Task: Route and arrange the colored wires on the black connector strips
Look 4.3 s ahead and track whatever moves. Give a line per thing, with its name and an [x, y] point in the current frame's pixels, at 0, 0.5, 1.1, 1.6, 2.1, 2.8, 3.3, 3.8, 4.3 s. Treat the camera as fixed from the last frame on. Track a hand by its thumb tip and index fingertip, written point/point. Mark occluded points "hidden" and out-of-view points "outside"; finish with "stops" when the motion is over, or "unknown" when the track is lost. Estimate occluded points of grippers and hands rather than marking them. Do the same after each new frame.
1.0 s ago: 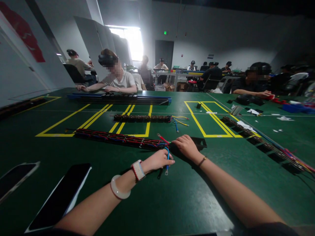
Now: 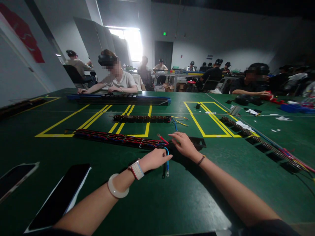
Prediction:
left hand: [173, 157]/[167, 161] [171, 159]/[169, 159] [173, 156]/[175, 158] [172, 155]/[174, 157] [173, 155]/[172, 158] [174, 155]/[172, 161] [173, 153]/[171, 157] [173, 155]/[173, 158] [172, 156]/[170, 157]
right hand: [173, 141]/[168, 136] [171, 139]/[170, 137] [181, 150]/[177, 145] [175, 157]/[173, 154] [172, 153]/[174, 150] [177, 141]/[179, 142] [174, 165]/[170, 156] [167, 137]/[170, 141] [155, 142]/[157, 144]

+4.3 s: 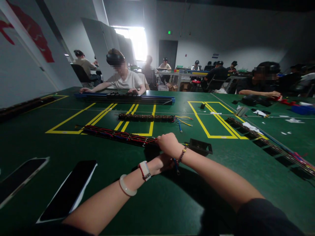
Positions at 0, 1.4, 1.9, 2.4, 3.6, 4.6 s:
left hand: [176, 156]/[174, 157] [170, 163]/[168, 164] [171, 163]/[166, 163] [177, 160]/[172, 163] [178, 157]/[179, 159] [179, 157]/[175, 161]
right hand: [159, 141]/[161, 143] [180, 147]/[176, 145] [180, 146]/[176, 144] [170, 150]/[167, 144] [181, 160]/[179, 156] [181, 140]/[183, 142]

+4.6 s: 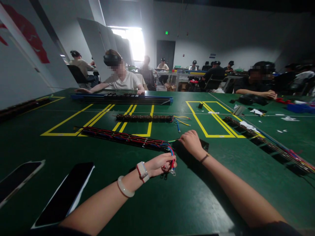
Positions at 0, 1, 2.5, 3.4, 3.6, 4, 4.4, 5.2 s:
right hand: [180, 140]/[182, 142] [177, 146]/[176, 148] [180, 146]/[178, 145] [172, 146]/[170, 138] [177, 142]/[177, 132] [181, 146]/[180, 138] [181, 150]/[182, 145] [173, 168]/[177, 158]

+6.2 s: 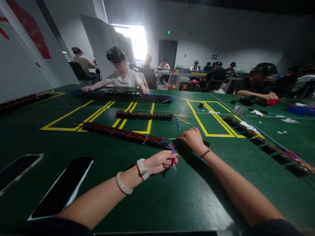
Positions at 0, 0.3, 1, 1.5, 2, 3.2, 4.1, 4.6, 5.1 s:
left hand: [177, 156]/[176, 160] [177, 155]/[175, 159] [176, 154]/[176, 156] [175, 155]/[175, 156] [177, 154]/[178, 157] [167, 158]/[164, 160] [174, 157]/[170, 158] [175, 154]/[177, 158] [177, 155]/[177, 156]
right hand: [180, 138]/[184, 139] [179, 143]/[178, 143] [172, 135]/[174, 140] [158, 139]/[161, 139] [177, 140]/[176, 140] [178, 144]/[175, 142] [178, 137]/[177, 132] [182, 147]/[179, 142] [178, 155]/[177, 153]

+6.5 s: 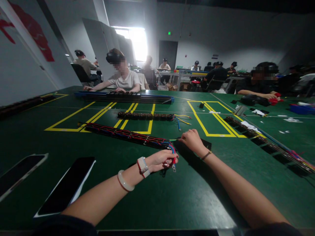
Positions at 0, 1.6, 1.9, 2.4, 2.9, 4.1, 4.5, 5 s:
left hand: [179, 156]/[176, 160] [177, 155]/[176, 156] [175, 153]/[177, 157] [176, 158]/[172, 160] [173, 158]/[166, 159] [164, 141]/[164, 141] stops
right hand: [179, 141]/[183, 141] [162, 137]/[164, 138] [174, 135]/[175, 140] [178, 141]/[178, 142] [177, 141]/[176, 141] [171, 161]/[169, 158] [178, 141]/[180, 132] [181, 146]/[171, 145]

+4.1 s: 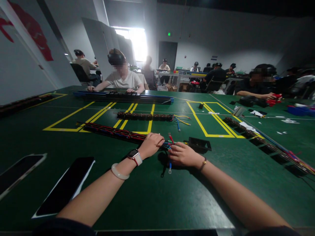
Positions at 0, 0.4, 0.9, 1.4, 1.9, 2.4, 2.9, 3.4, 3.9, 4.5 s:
black connector strip with red and blue wires and attached end housing: [136, 136] [136, 137] [135, 137] [136, 137] [135, 137] [135, 137] [134, 135] [144, 124] stops
left hand: [164, 142]/[164, 142] [164, 141]/[165, 141] [163, 141]/[164, 142] [164, 141]/[164, 141] [164, 141]/[164, 141] [158, 135]/[160, 134] [157, 136]/[158, 130] [158, 138]/[160, 135] [158, 139]/[160, 137] [159, 141]/[161, 140]
right hand: [171, 162]/[169, 158] [177, 141]/[179, 132] [181, 146]/[171, 145] [179, 147]/[173, 144] [179, 151]/[171, 146] [166, 147]/[162, 139] [161, 143]/[170, 137] [175, 126]/[181, 123] [176, 128]/[177, 122] [254, 140]/[265, 139]

